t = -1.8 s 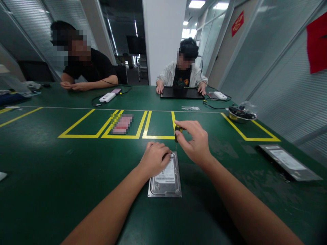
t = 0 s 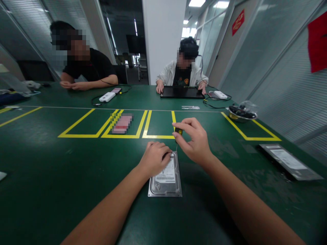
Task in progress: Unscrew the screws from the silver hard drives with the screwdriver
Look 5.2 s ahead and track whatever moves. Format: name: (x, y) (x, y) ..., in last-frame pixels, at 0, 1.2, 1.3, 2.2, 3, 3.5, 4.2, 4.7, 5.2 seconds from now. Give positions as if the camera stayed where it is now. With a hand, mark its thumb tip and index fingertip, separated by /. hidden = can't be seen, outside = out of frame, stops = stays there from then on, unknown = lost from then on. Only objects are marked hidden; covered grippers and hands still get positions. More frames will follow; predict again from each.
black and yellow screwdriver: (178, 136) (179, 136) (179, 136) (180, 135) (179, 136) (178, 136) (190, 136) (186, 138) (185, 138)
right hand: (177, 133)/(173, 125) (176, 132)/(175, 124) (175, 132)/(176, 125) (179, 130)/(178, 126) (178, 131)/(176, 127) (176, 133)/(176, 127) (190, 129)/(191, 125) (187, 132)/(186, 127) (186, 132)/(186, 127)

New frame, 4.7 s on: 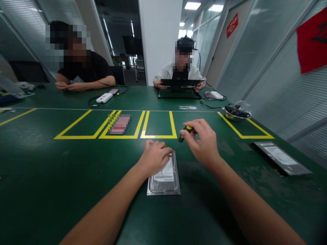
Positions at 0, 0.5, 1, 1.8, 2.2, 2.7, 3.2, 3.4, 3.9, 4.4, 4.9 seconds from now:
black and yellow screwdriver: (183, 137) (183, 137) (183, 136) (179, 135) (175, 135) (176, 134) (177, 134) (180, 132) (177, 134) stops
right hand: (184, 131)/(183, 126) (183, 131)/(183, 126) (183, 129)/(183, 125) (178, 130)/(176, 123) (171, 132)/(169, 123) (172, 132)/(173, 125) (177, 129)/(174, 124) (182, 127)/(178, 119) (182, 128)/(174, 121) (179, 129)/(174, 125) (178, 128)/(174, 124)

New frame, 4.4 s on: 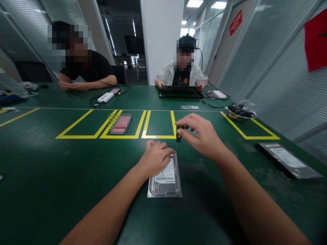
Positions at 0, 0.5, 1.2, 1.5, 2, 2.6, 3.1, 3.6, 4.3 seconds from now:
black and yellow screwdriver: (179, 136) (178, 135) (178, 135) (179, 136) (180, 135) (186, 128) (183, 128) (211, 145) (206, 155)
left hand: (170, 154)/(175, 153) (170, 154)/(175, 153) (170, 155)/(175, 153) (170, 154)/(173, 153) (170, 154)/(173, 153) (171, 154)/(173, 153) (177, 168)/(173, 152) (177, 165)/(168, 153) (178, 162)/(168, 153)
right hand: (180, 130)/(175, 125) (180, 129)/(176, 124) (181, 128)/(177, 124) (180, 129)/(178, 124) (182, 128)/(179, 121) (188, 122)/(186, 118) (183, 130)/(187, 126) (210, 148)/(214, 148) (206, 162)/(205, 154)

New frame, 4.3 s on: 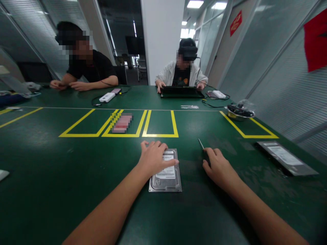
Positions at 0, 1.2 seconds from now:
left hand: (178, 159)/(168, 151) (177, 157)/(168, 143)
right hand: (205, 159)/(204, 152) (207, 152)/(206, 150)

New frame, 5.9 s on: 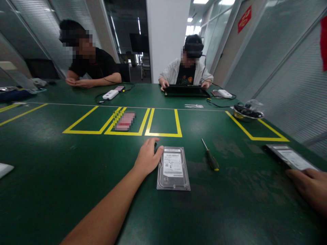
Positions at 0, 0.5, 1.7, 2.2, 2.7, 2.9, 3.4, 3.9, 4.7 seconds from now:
left hand: (161, 146)/(160, 141) (162, 144)/(160, 139) (157, 136)/(158, 142) (157, 134)/(161, 133) (164, 149)/(166, 149) (170, 155)/(174, 152) (166, 157)/(171, 155) (160, 154)/(161, 155) (159, 150)/(159, 151)

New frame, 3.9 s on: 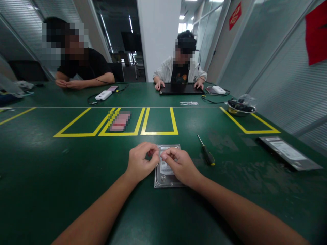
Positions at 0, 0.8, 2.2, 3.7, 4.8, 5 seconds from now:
left hand: (156, 152)/(158, 154) (155, 149)/(155, 149) (158, 160)/(158, 161) (160, 160)/(160, 160) stops
right hand: (163, 156)/(162, 160) (164, 167)/(162, 169) (162, 189)/(164, 178) (168, 184)/(165, 166) stops

